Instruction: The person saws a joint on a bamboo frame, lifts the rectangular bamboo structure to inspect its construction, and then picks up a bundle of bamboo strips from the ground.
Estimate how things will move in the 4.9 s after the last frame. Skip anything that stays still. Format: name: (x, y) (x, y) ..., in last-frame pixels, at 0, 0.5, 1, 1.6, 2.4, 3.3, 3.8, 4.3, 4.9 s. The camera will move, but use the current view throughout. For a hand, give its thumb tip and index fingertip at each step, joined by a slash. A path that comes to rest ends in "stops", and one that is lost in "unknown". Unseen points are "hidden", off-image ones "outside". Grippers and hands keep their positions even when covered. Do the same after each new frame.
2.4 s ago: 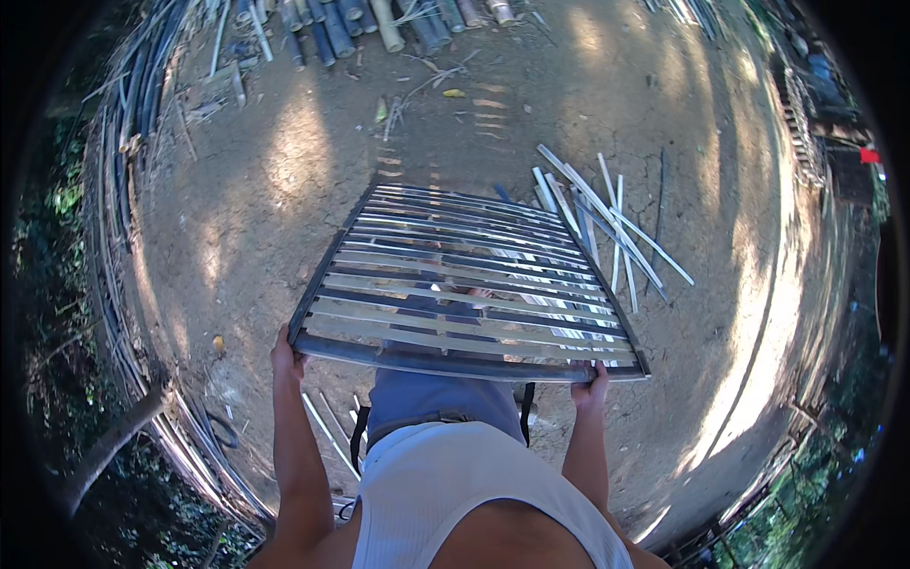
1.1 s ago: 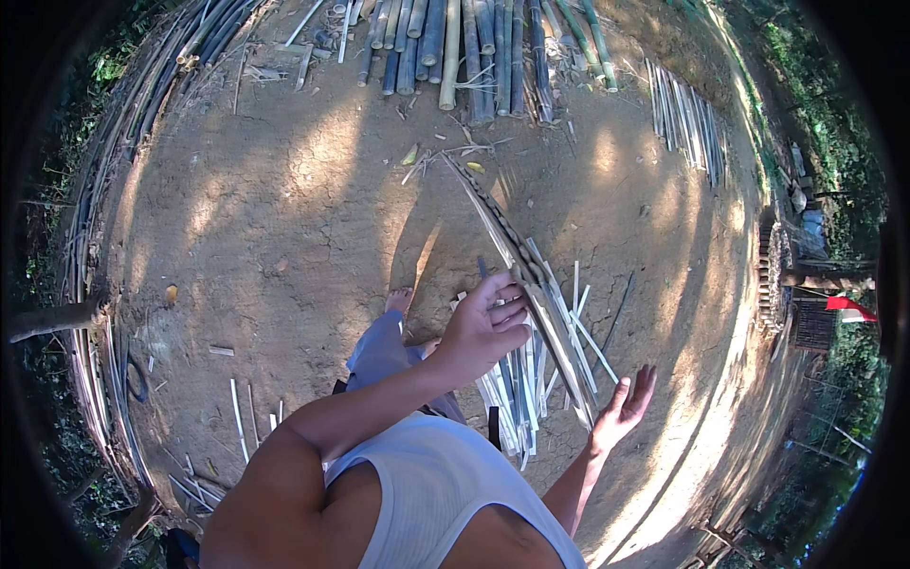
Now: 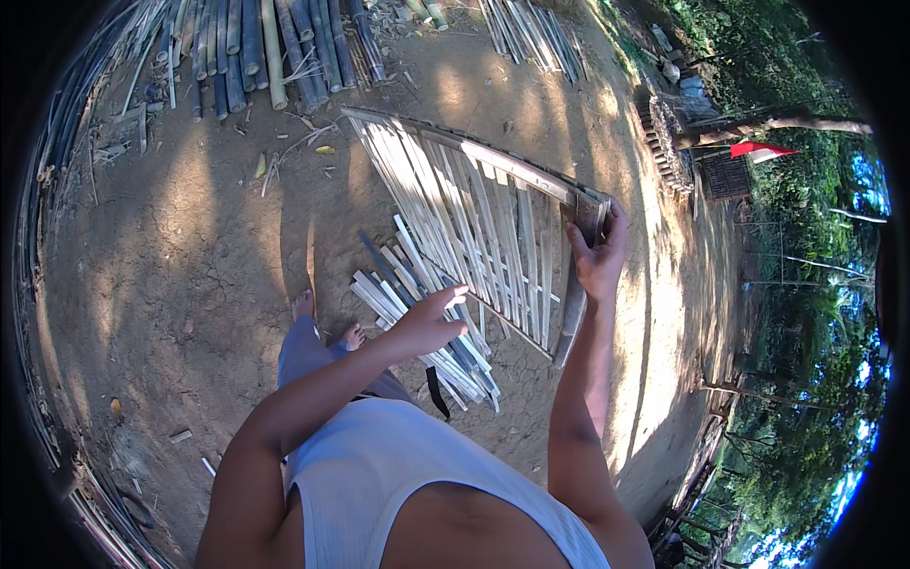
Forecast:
rectangular slatted bamboo frame: (481, 228) (487, 251) (484, 301) (527, 293) (328, 273) (283, 278) (287, 324) (313, 353) (321, 334)
left hand: (465, 329)/(464, 290) (423, 273)/(425, 226) (405, 249)/(420, 233) (458, 226)/(471, 204) (346, 346)/(359, 334) (320, 373)/(333, 365) (257, 228)/(282, 192) (281, 228)/(293, 197) (282, 198)/(308, 167)
right hand: (571, 226)/(602, 198) (556, 289)/(583, 265) (531, 389)/(556, 367) (579, 424)/(624, 412) (421, 492)/(450, 490) (338, 429)/(377, 426) (338, 432)/(375, 428) (220, 426)/(242, 437) (158, 406)/(165, 411)

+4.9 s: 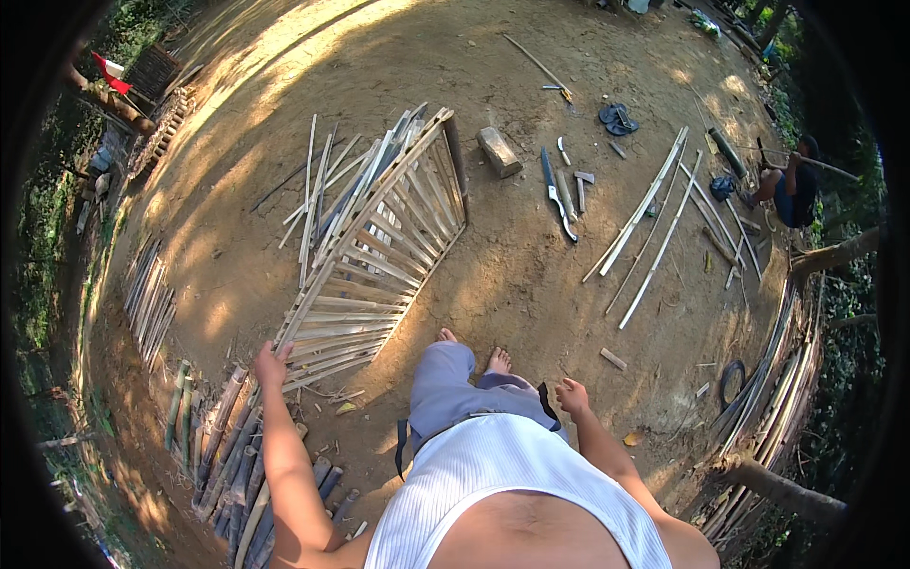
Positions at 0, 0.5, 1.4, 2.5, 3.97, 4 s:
rectangular slatted bamboo frame: (377, 263) (387, 271) (384, 313) (370, 303) (419, 252) (419, 252)
left hand: (292, 345)/(270, 343) (309, 374)/(296, 366) (368, 419)/(354, 403) (351, 409)/(341, 391) (348, 348)/(332, 335) (350, 350)/(333, 336)
right hand: (556, 388)/(563, 379) (541, 398)/(550, 389) (420, 330)/(438, 315) (396, 321)/(416, 306) (555, 212)/(559, 205) (552, 204)/(557, 195)

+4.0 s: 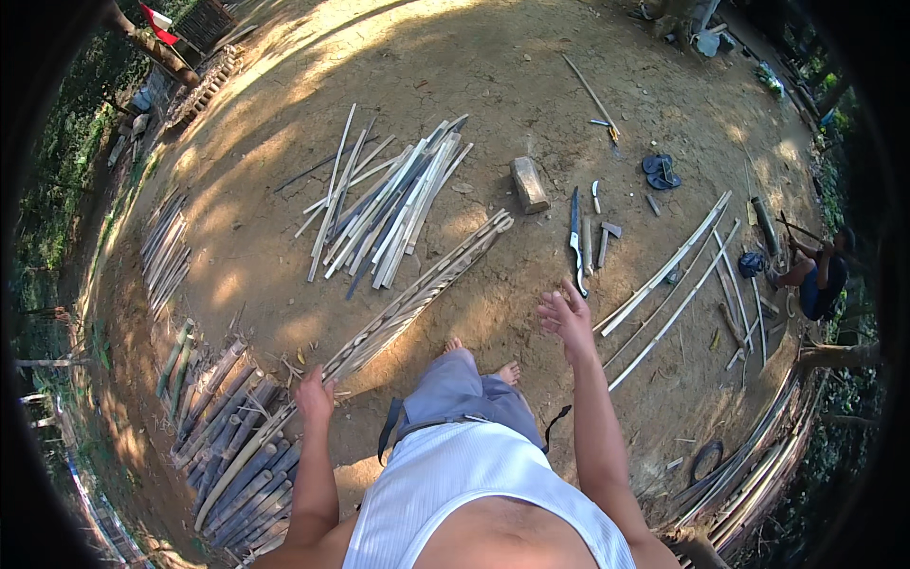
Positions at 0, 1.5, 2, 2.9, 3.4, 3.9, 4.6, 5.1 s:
rectangular slatted bamboo frame: (412, 302) (360, 319) (402, 320) (406, 330) (352, 291) (368, 254) (419, 283) (441, 289)
left hand: (331, 384)/(318, 368) (448, 248)/(435, 232) (365, 368)/(381, 366) (402, 380)/(406, 383) (321, 293)/(329, 298) (352, 263)/(358, 268) (435, 336)/(440, 332) (463, 348)/(473, 347)
right hand: (549, 295)/(560, 279) (468, 228)/(459, 215) (520, 266)/(501, 252) (533, 259)/(531, 273) (480, 188)/(475, 204) (507, 172)/(507, 182) (650, 303)/(651, 300) (676, 358)/(679, 352)

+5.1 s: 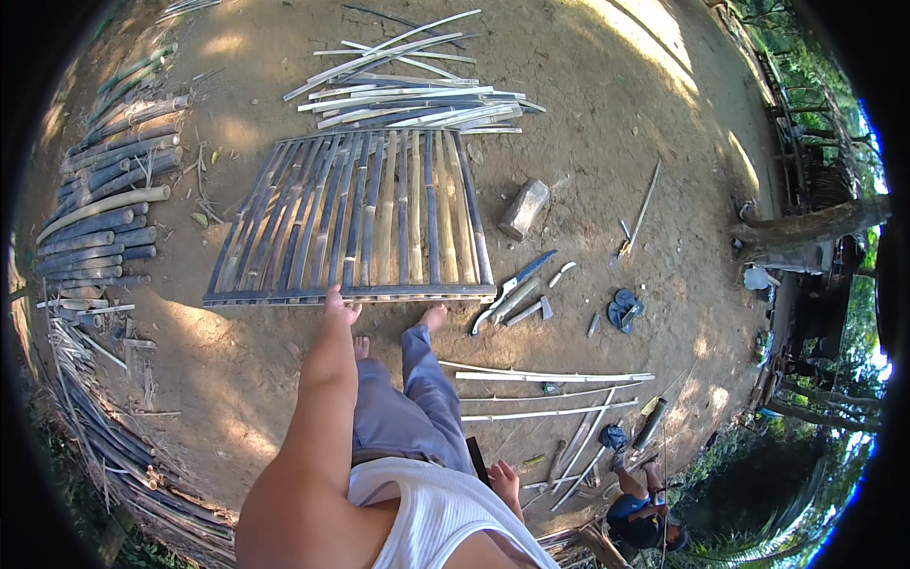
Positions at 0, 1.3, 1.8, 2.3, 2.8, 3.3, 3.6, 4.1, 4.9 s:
rectangular slatted bamboo frame: (363, 213) (342, 169) (357, 193) (352, 195) (353, 181) (359, 168) (352, 147) (367, 132) (386, 77)
left hand: (331, 281)/(340, 287) (307, 196)/(308, 206) (300, 244)/(312, 247) (316, 253)/(323, 262) (313, 224)/(320, 233) (295, 199)/(305, 207) (270, 159)/(282, 172) (287, 123)/(290, 134) (277, 91)/(280, 95)
right hand: (493, 464)/(498, 458) (459, 446)/(469, 435) (494, 425)/(503, 415) (413, 463)/(425, 457) (433, 433)/(447, 428) (493, 366)/(504, 356) (546, 314)/(551, 307) (559, 173)/(551, 171) (458, 92)/(455, 99)

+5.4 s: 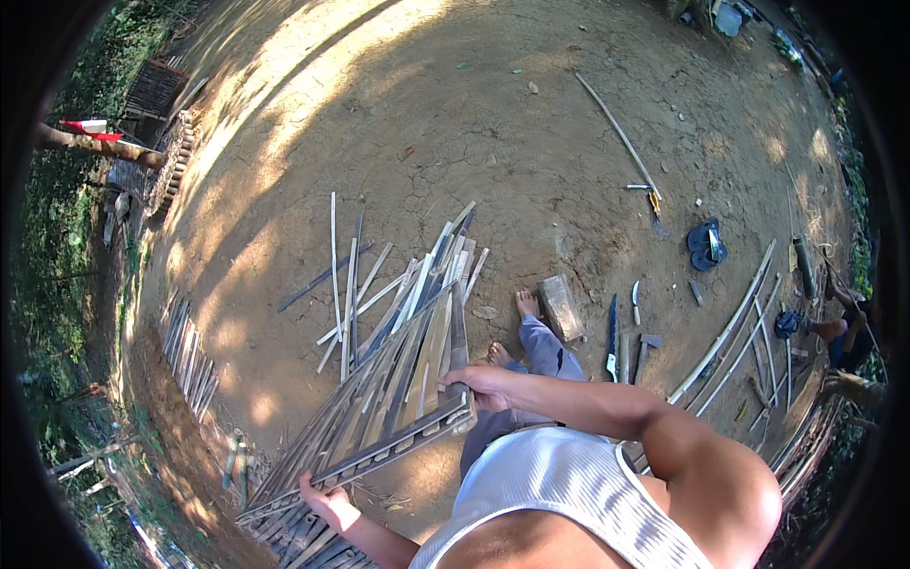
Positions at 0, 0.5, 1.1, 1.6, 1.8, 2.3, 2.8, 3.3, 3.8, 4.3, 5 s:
rectangular slatted bamboo frame: (377, 398) (482, 204) (573, 143) (594, 128) (584, 125) (578, 129) (530, 161) (497, 196) (487, 214) (496, 215) (523, 220)
left hand: (304, 469)/(306, 464) (372, 219)/(370, 223) (530, 101)/(524, 109) (511, 361)/(502, 369) (497, 355)/(488, 373) (486, 350)/(476, 362) (493, 363)/(484, 371) (498, 281)/(511, 296) (450, 302)/(455, 310) (411, 307)/(420, 314) (424, 317)/(427, 329)
right hand: (444, 377)/(444, 380) (566, 277)/(560, 280) (644, 232)/(633, 230) (685, 198)/(677, 197) (684, 196)/(677, 193) (673, 207)/(664, 205) (624, 253)/(614, 252) (550, 296)/(541, 297) (537, 362)/(540, 353) (588, 380)/(584, 381) (604, 230)/(606, 233)

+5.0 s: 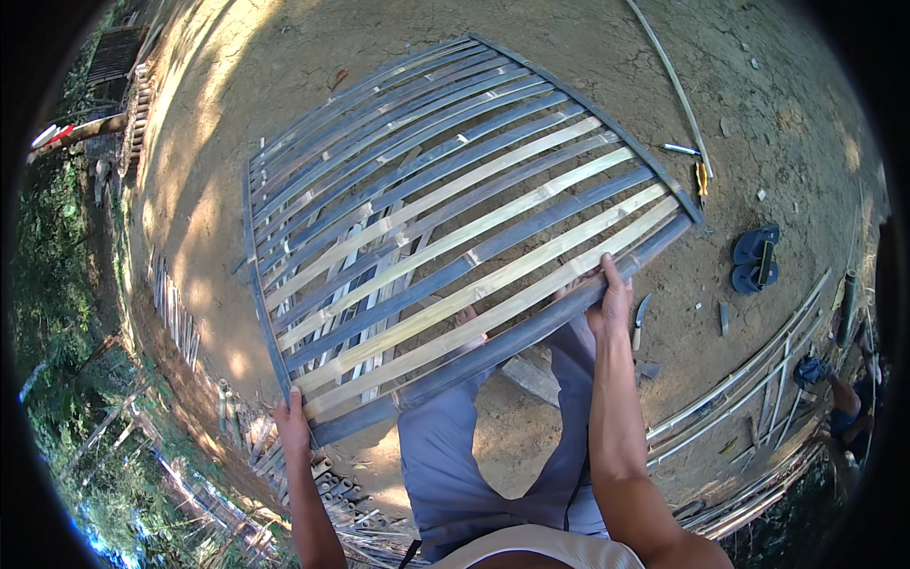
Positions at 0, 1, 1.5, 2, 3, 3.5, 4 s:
rectangular slatted bamboo frame: (448, 228) (349, 294) (404, 238) (453, 235) (385, 288) (391, 318) (383, 336)
left hand: (293, 386)/(306, 392) (229, 406)/(262, 382) (260, 430)/(260, 403) (336, 367)/(296, 361) (354, 355)/(320, 365) (379, 358)/(351, 368) (363, 353)/(328, 372)
right hand: (606, 256)/(609, 257) (545, 80)/(511, 49) (534, 107)/(525, 74) (530, 118)/(524, 81) (523, 74)/(523, 84) (569, 176)/(611, 163) (411, 306)/(398, 284)

